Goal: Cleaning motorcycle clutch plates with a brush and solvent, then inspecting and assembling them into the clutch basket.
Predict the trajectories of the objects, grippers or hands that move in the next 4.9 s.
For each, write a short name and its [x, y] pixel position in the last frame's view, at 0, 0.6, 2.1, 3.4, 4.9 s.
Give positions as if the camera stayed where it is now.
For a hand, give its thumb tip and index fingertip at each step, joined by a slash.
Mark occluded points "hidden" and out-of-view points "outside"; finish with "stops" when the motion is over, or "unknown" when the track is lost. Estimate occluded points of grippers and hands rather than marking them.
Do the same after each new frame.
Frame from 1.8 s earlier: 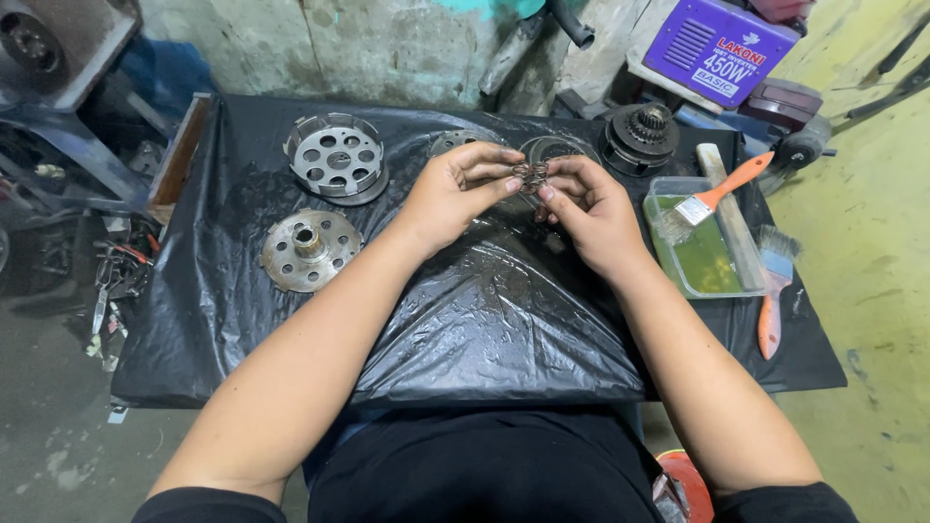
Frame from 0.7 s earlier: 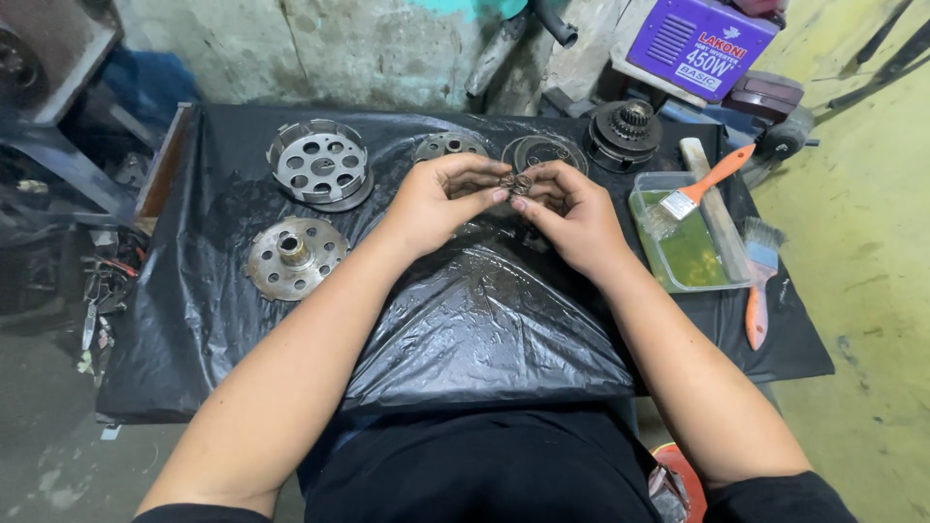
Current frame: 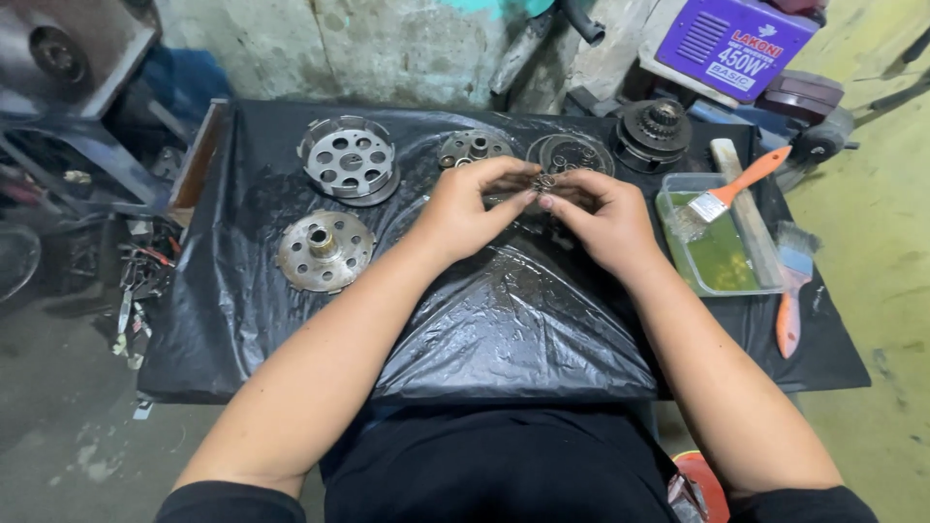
bunch of small coil springs: [541, 183] [542, 175] [544, 243] [518, 198] [526, 206]
left hand: [532, 195]/[537, 169] [537, 191]/[533, 158] [547, 257]/[556, 235] [525, 213]/[534, 182] [524, 226]/[533, 195]
right hand: [546, 201]/[553, 183] [560, 189]/[563, 174] [614, 161]/[607, 147] [621, 166]/[608, 156] [529, 218]/[548, 217]

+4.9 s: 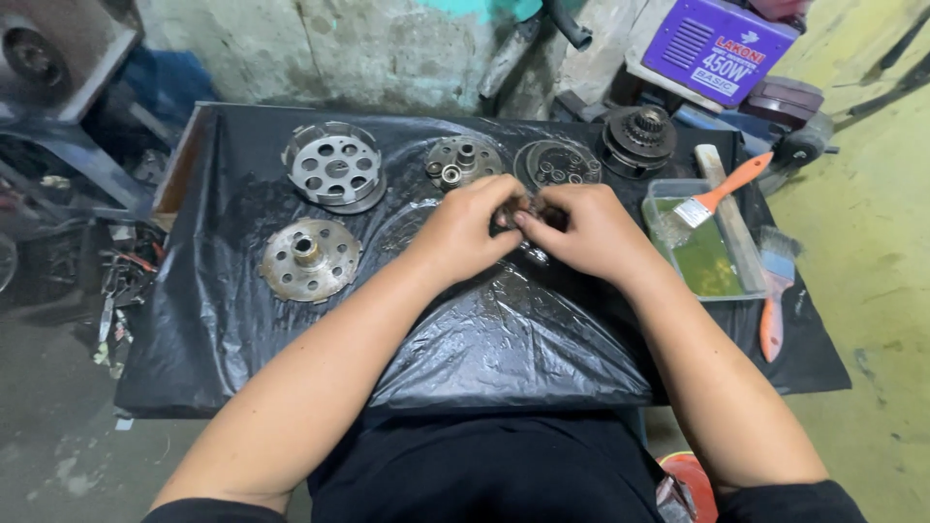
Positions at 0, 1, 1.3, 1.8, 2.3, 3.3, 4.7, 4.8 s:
bunch of small coil springs: [516, 212] [515, 209] [516, 209] [512, 214] [500, 204] [471, 181] [442, 172] [442, 172]
dark coil spring: [541, 212] [540, 211] [577, 187] [626, 163] [612, 182] [614, 175] hidden hidden
left hand: [514, 233]/[523, 202] [520, 221]/[526, 201] [529, 216]/[536, 199] [528, 219]/[532, 199] [518, 207]/[523, 193] [487, 177]/[490, 170] [381, 193]/[330, 91] [381, 196]/[323, 81]
right hand: [519, 224]/[538, 224] [532, 221]/[538, 210] [561, 193]/[563, 169] [614, 176]/[616, 151] [617, 198]/[614, 178] [619, 190]/[616, 174] [616, 223]/[620, 209] [614, 226]/[618, 210]

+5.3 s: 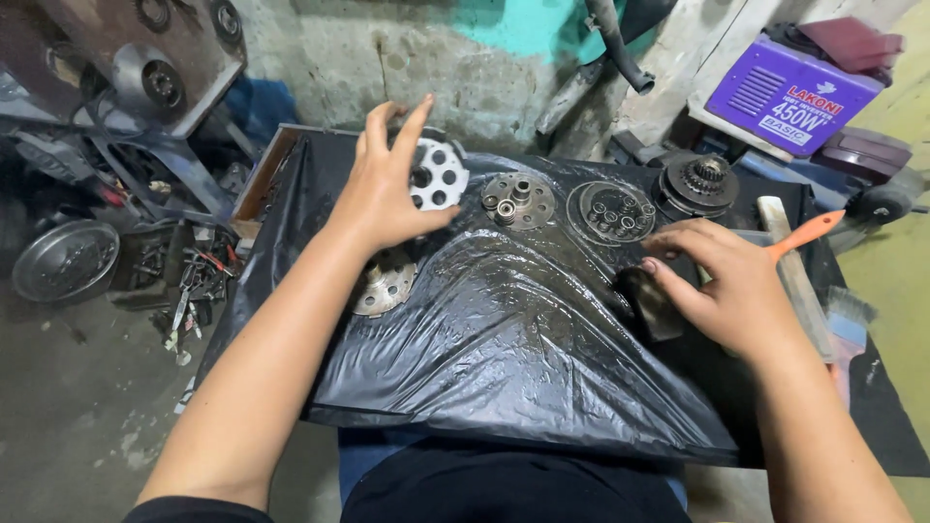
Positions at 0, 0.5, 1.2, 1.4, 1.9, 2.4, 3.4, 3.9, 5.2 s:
silver clutch basket with round holes: [427, 171] [601, 228] [577, 244] [579, 248] [534, 204] [467, 135] [428, 161] [434, 171] [493, 211]
left hand: [455, 216]/[428, 100] [618, 285]/[648, 189] [530, 179]/[598, 200] [535, 163]/[614, 207] [453, 157]/[546, 159] [355, 103]/[484, 69] [346, 132]/[438, 112] [359, 134]/[447, 124] [434, 157]/[511, 159]
right hand: [649, 264]/[647, 252] [631, 229]/[618, 193] [623, 206]/[591, 181] [612, 209]/[600, 165] [635, 240]/[643, 176] [675, 194]/[676, 170] [508, 230]/[514, 199] [501, 220]/[507, 197] [566, 211]/[553, 206]

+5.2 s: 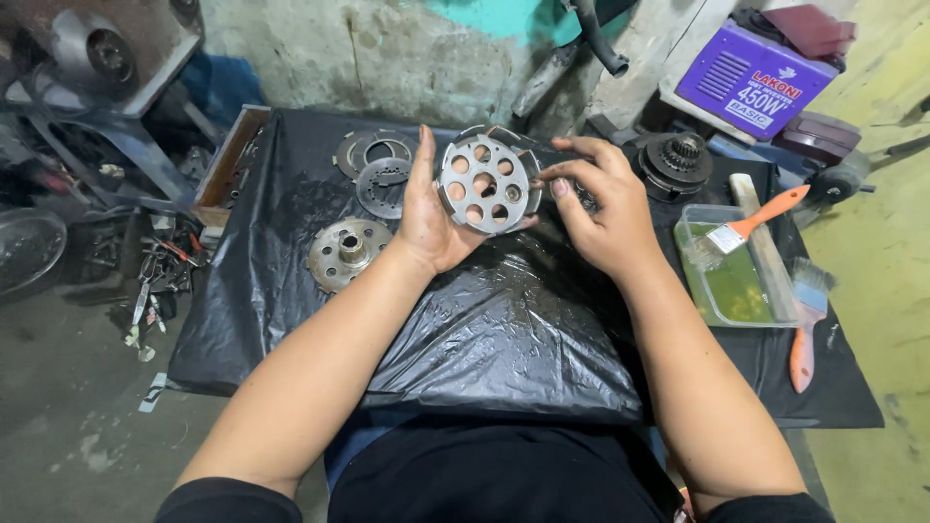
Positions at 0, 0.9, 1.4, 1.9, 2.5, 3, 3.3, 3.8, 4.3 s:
silver clutch basket with round holes: [487, 182] [425, 150] [419, 147] [418, 149] [468, 175] [493, 193] [492, 190] [502, 201] [498, 196]
small metal coil spring: hidden hidden hidden hidden [502, 142] [521, 167] [527, 162] [502, 173] [497, 171]
left hand: [424, 126]/[502, 130] [354, 115]/[420, 114] [345, 110]/[412, 104] [349, 106]/[412, 103] [402, 123]/[480, 132] [430, 127]/[513, 149] [429, 126]/[512, 147] [438, 136]/[519, 155] [437, 134]/[512, 157]
right hand: [557, 183]/[544, 178] [514, 213]/[512, 200] [476, 173]/[484, 165] [481, 172]/[484, 171] [504, 155]/[501, 130] [522, 177]/[523, 154] [527, 176]/[530, 153] [513, 186]/[516, 161] [527, 196]/[509, 181]

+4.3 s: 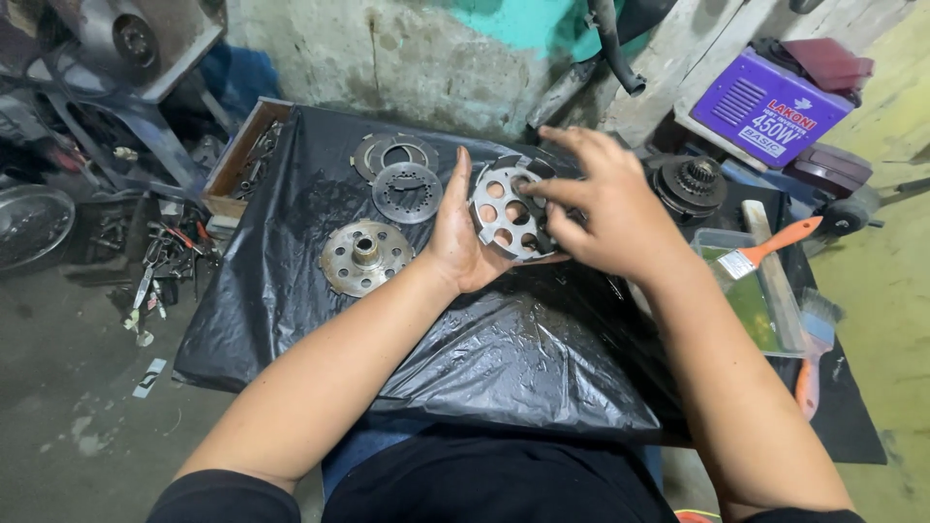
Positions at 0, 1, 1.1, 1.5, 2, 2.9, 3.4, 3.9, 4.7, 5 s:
silver clutch basket with round holes: [519, 209] [515, 204] [503, 196] [473, 166] [483, 171] [494, 191] [499, 191] [504, 193] [508, 199] [513, 201]
bunch of small coil springs: hidden hidden hidden hidden hidden [529, 202] [536, 206] [545, 204] [533, 214] [550, 194]
small metal coil spring: [520, 185] [513, 179] [498, 170] [488, 149] [499, 154] hidden hidden hidden hidden [513, 175]
left hand: [463, 143]/[535, 171] [448, 142]/[528, 149] [435, 142]/[531, 159] [384, 131]/[479, 119] [396, 126]/[481, 122] [428, 136]/[508, 147] [440, 132]/[517, 153] [446, 134]/[521, 153] [452, 151]/[518, 173] [459, 140]/[539, 160]
right hand: [549, 211]/[531, 195] [572, 162]/[547, 141] [580, 147]/[573, 111] [543, 197]/[540, 170] [503, 207]/[504, 187] [510, 214]/[505, 195] [524, 226]/[518, 202] [531, 220]/[516, 197] [535, 227]/[528, 209] [541, 213]/[538, 192]

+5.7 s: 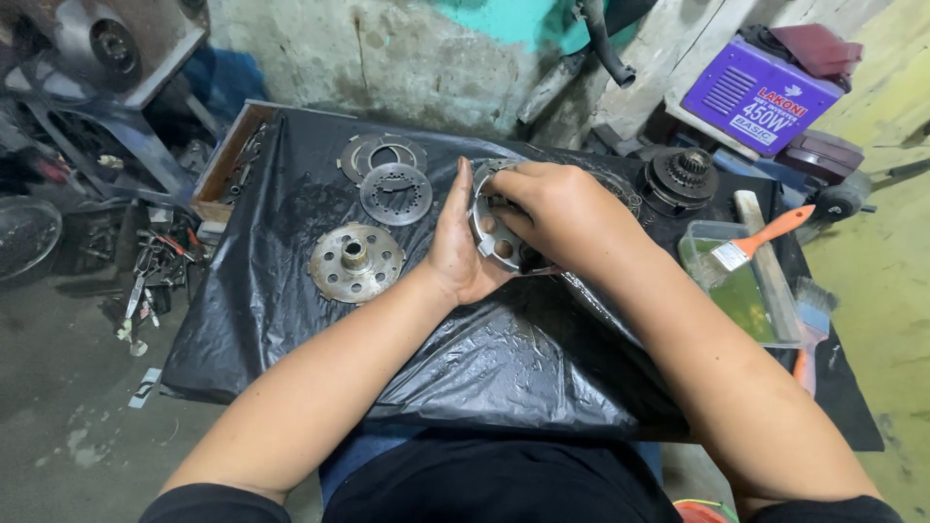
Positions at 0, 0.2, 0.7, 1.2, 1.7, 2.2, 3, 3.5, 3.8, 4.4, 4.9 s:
silver clutch basket with round holes: [514, 218] [514, 217] [513, 217] [514, 217] [509, 217] [507, 214] [512, 220] [505, 216] [506, 220] [528, 233] [550, 236]
bunch of small coil springs: [498, 202] [502, 200] [515, 217] [512, 222] [512, 225] [530, 224] [504, 230] [503, 246] [495, 252] [508, 259] [533, 266]
left hand: [460, 189]/[517, 208] [461, 177]/[525, 199] [457, 180]/[515, 198] [457, 169]/[530, 188] [452, 168]/[518, 170] [469, 164]/[519, 162] [456, 164]/[530, 181] [446, 161]/[524, 165] [447, 164]/[523, 168] [462, 171]/[550, 179] [512, 173]/[553, 177]
right hand: [506, 219]/[493, 194] [504, 214]/[498, 190] [499, 235]/[497, 210] [503, 240]/[493, 214] [506, 241]/[495, 225] [519, 229]/[517, 222] [502, 242]/[496, 227] [512, 255]/[514, 250] [522, 239]/[521, 234] [571, 205]/[573, 199] [583, 196]/[586, 202]

